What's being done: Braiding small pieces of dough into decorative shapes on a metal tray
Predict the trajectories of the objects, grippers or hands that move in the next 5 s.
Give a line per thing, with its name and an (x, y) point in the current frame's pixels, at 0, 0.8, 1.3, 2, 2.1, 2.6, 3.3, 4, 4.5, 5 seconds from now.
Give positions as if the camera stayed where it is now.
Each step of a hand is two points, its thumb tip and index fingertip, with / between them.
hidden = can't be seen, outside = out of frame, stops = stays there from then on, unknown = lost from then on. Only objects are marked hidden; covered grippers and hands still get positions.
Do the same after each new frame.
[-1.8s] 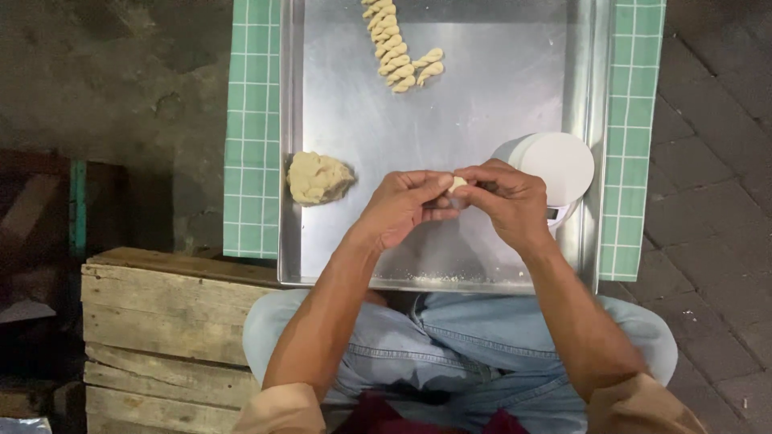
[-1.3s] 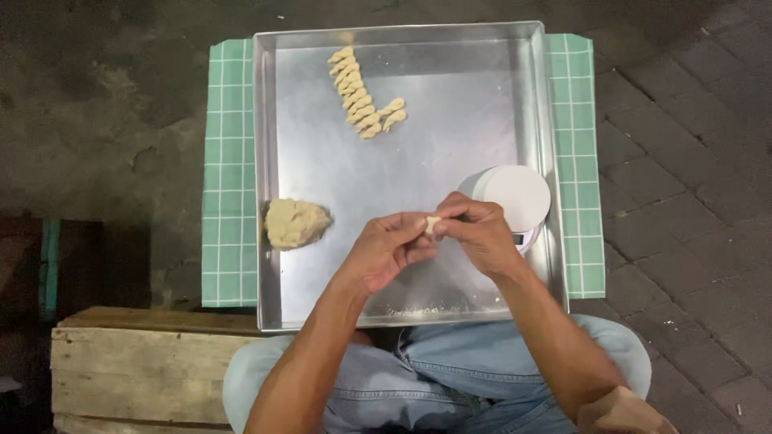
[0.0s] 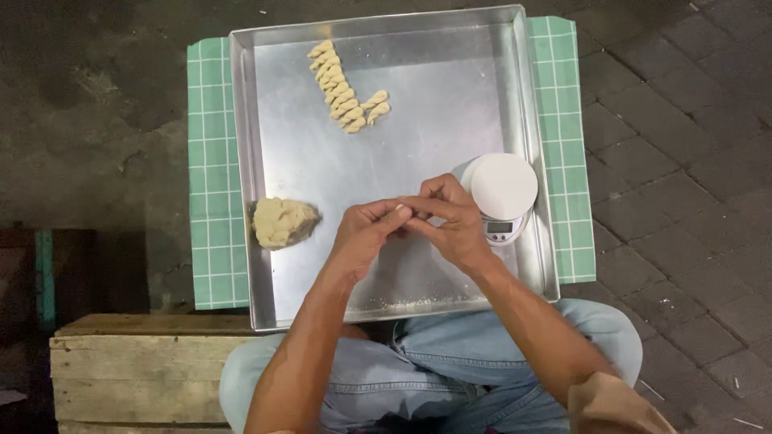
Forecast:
left hand: (409, 210)/(413, 207) (419, 208)/(423, 201) (428, 211)/(432, 199) (423, 197)/(436, 222) (421, 197)/(431, 224) (425, 229)/(439, 210) (408, 206)/(427, 199) (309, 205)/(356, 181) (351, 207)/(362, 215) (418, 303)/(413, 303)
right hand: (402, 218)/(401, 197) (404, 223)/(408, 202) (409, 221)/(411, 201) (409, 223)/(415, 209) (407, 223)/(415, 209) (438, 206)/(420, 175) (421, 261)/(437, 171) (347, 272)/(340, 226) (387, 230)/(389, 186) (369, 133)/(395, 93)

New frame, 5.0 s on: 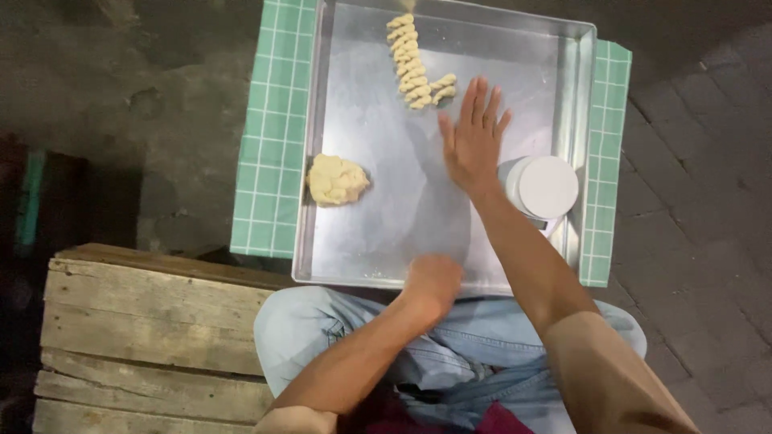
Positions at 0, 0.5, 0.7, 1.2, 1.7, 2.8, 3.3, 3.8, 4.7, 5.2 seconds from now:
right hand: (439, 116)/(473, 83) (430, 180)/(457, 142) (430, 207)/(454, 166) (482, 96)/(496, 66) (465, 179)/(468, 162) (437, 139)/(472, 103) (421, 195)/(441, 158) (435, 115)/(485, 82) (418, 137)/(461, 98) (412, 157)/(436, 118)

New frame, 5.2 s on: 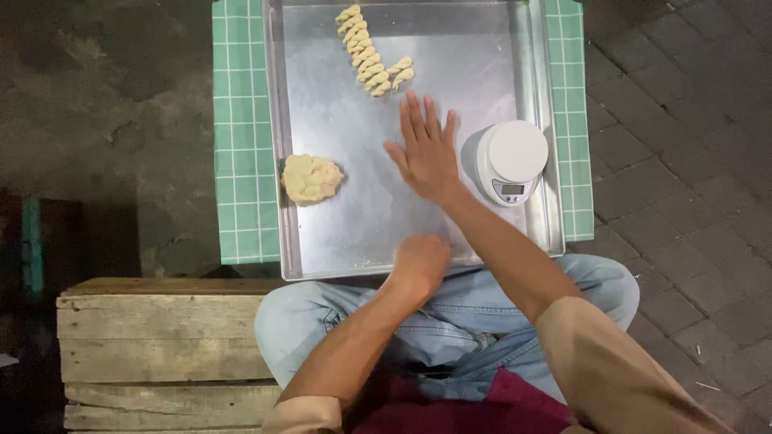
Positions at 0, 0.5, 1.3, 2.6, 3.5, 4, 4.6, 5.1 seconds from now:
left hand: (431, 255)/(433, 260) (432, 251)/(433, 257) (435, 253)/(438, 261) (418, 172)/(423, 131) (408, 150)/(418, 139) (425, 160)/(420, 129) (423, 182)/(423, 141) (423, 208)/(419, 170)
right hand: (386, 145)/(403, 102) (455, 125)/(451, 98) (403, 138)/(432, 101) (437, 164)/(440, 121) (433, 145)/(432, 138) (429, 161)/(431, 127) (429, 169)/(429, 134) (433, 204)/(432, 171)

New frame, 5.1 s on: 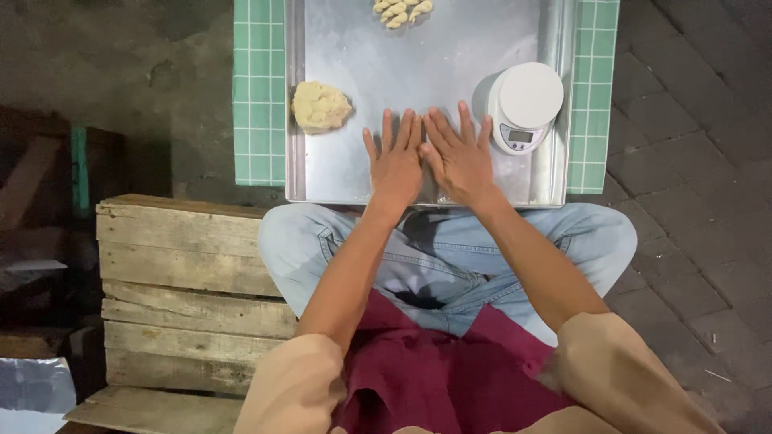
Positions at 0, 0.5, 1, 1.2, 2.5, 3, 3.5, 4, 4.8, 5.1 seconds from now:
small piece of dough: hidden (415, 109) hidden hidden (412, 132) (410, 83) (405, 93) (400, 102) (404, 117) (405, 122)
left hand: (417, 156)/(415, 117) (402, 110)/(403, 108) (414, 115)/(410, 74) (414, 128)/(408, 95) (394, 171)/(403, 130) (398, 83)/(401, 84) (409, 82)/(404, 47) (399, 149)/(394, 110) (396, 143)/(397, 106) (391, 134)/(387, 105)
right hand: (423, 149)/(427, 118) (427, 114)/(424, 106) (410, 102)/(414, 70) (414, 126)/(420, 93) (416, 154)/(420, 129) (420, 82)/(418, 79) (403, 74)/(408, 42) (411, 144)/(420, 107) (394, 146)/(408, 113) (419, 146)/(417, 109)

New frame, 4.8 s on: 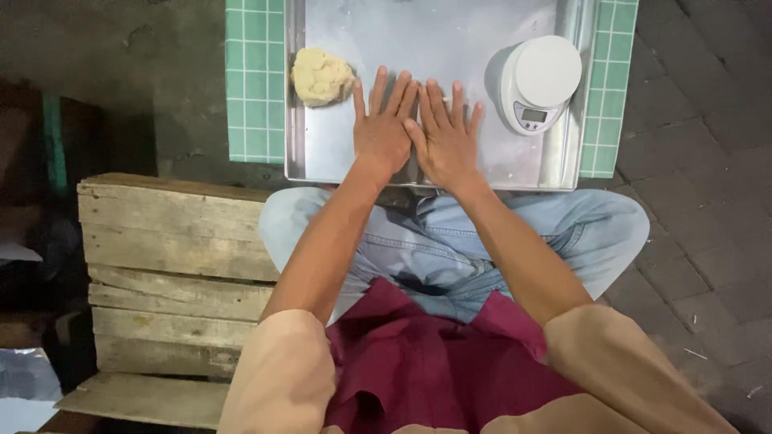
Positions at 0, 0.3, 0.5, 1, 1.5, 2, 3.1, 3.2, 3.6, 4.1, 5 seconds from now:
small piece of dough: (420, 94) (422, 100) (424, 95) (424, 87) (424, 79) (423, 72) hidden hidden (436, 93) (436, 94) (428, 108)
left hand: (409, 122)/(411, 82) (406, 113)/(403, 81) (406, 94)/(408, 96) (425, 85)/(420, 41) (418, 118)/(414, 76) (418, 89)/(411, 53) (423, 119)/(426, 82) (420, 124)/(418, 84) (421, 128)/(416, 89) (428, 132)/(418, 90) (430, 145)/(414, 108)
right hand: (409, 126)/(424, 90) (435, 126)/(435, 86) (435, 100)/(436, 92) (420, 68)/(425, 31) (419, 115)/(432, 75) (419, 83)/(434, 44) (435, 108)/(453, 79) (434, 108)/(454, 78) (433, 117)/(453, 83) (435, 121)/(449, 82) (429, 128)/(436, 92)

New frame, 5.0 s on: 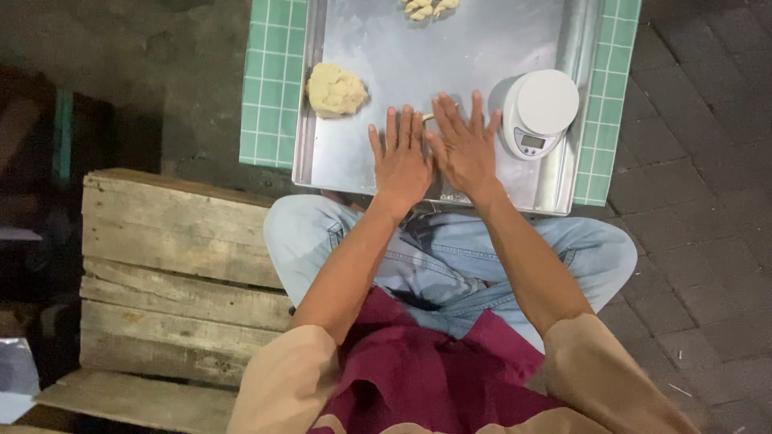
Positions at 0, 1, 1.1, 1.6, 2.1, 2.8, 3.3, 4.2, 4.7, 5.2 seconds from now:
small piece of dough: (428, 117) (437, 116) (444, 110) (460, 79) (456, 63) (459, 63) stops
left hand: (428, 153)/(415, 116) (430, 124)/(424, 122) (435, 119)/(435, 115) (457, 88)/(457, 76) (463, 68)/(457, 56) (460, 65)/(456, 56) (464, 61)/(457, 39) (455, 64)/(455, 53) (462, 57)/(460, 51) (455, 60)/(458, 53)
right hand: (429, 137)/(437, 102) (458, 137)/(464, 127) (455, 124)/(455, 121) (468, 80)/(469, 78) (469, 72)/(463, 71) (469, 74)/(465, 75) (470, 75)/(469, 76) (463, 61)/(466, 46) (461, 71)/(464, 56) (465, 68)/(468, 44)

